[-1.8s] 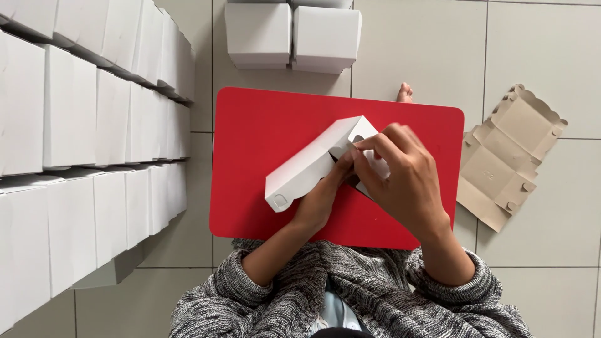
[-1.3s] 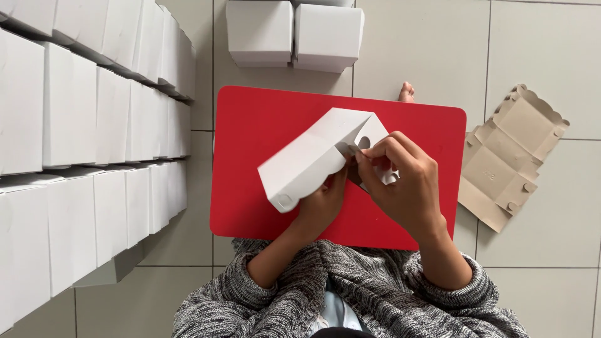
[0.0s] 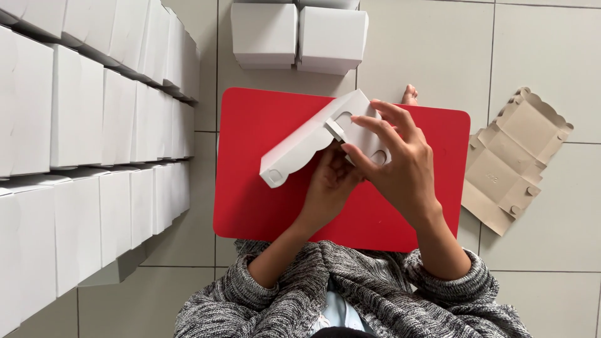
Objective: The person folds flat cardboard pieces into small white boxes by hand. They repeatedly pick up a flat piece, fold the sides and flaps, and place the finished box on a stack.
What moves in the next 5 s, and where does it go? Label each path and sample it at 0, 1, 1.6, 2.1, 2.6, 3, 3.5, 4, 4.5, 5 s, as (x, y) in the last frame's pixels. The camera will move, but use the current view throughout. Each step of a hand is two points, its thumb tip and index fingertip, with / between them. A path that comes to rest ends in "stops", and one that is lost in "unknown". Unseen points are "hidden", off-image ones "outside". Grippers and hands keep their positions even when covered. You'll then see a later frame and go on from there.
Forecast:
white cardboard box: (338, 136) (345, 137) (348, 132) (341, 134) (340, 127) (351, 150) (376, 180) (359, 144) (356, 139) (345, 130)
left hand: (362, 169)/(354, 140) (359, 161)/(361, 146) (364, 156)/(363, 133) (357, 158)/(360, 147) (369, 198)/(360, 160) (246, 137)/(254, 100) (367, 162)/(362, 121) (343, 138)/(363, 135) (346, 137)/(326, 96) (349, 174)/(372, 119)
right hand: (345, 147)/(355, 120) (382, 157)/(385, 162) (384, 149)/(383, 155) (372, 159)/(376, 162) (367, 155)/(399, 112) (431, 117)/(420, 130) (401, 134)/(409, 109) (371, 194)/(362, 155) (358, 194)/(360, 138) (368, 137)/(379, 120)

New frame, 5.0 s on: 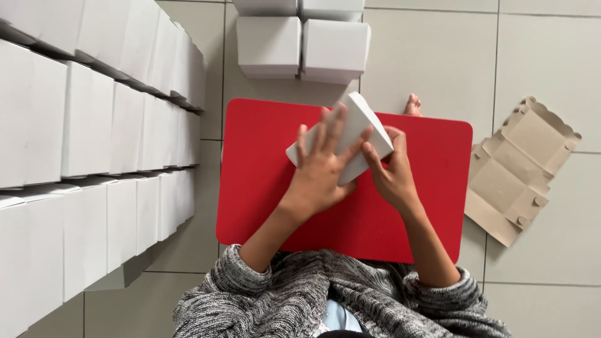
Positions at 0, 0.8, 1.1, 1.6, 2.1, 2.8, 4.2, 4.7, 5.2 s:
white cardboard box: (346, 139) (336, 82) outside outside outside outside hidden hidden hidden
flat scalloped cardboard box blank: (518, 169) (518, 169) (518, 169) (518, 169) (518, 169) (515, 167) (477, 117) (356, 140) (355, 138)
left hand: (350, 183)/(371, 129) (309, 92)/(298, 86) outside outside (366, 5)/outside (469, 184)/(473, 181) (417, 180)/(430, 173) (337, 203)/(352, 173) (335, 202)/(341, 173)
right hand: (368, 147)/(380, 129) (375, 92)/(380, 81) outside outside outside (476, 222)/(488, 197) (496, 211)/(482, 200) (345, 208)/(349, 182) (351, 206)/(351, 178)

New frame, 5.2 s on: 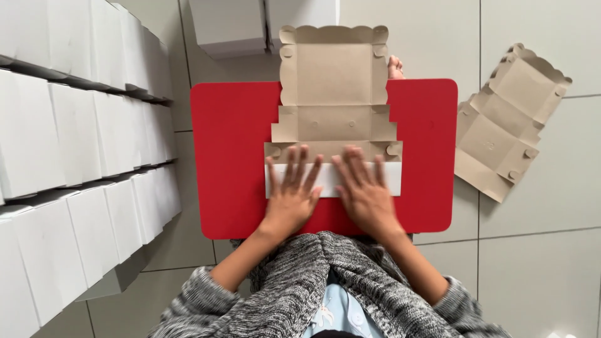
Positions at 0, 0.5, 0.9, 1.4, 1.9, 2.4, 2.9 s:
flat scalloped cardboard box blank: (333, 115) (334, 123) (333, 161) (334, 160) (334, 161) (334, 168) (336, 167)
left hand: (320, 185)/(322, 155) (304, 204)/(303, 181) (294, 162)/(287, 153) (300, 163)/(288, 130) (309, 157)/(309, 126) (319, 155)/(315, 124) (301, 151)/(295, 120)
right hand: (337, 187)/(334, 158) (357, 202)/(359, 184) (364, 152)/(378, 148) (361, 158)/(376, 130) (333, 125)/(354, 86) (364, 149)/(374, 121) (370, 145)/(379, 118)

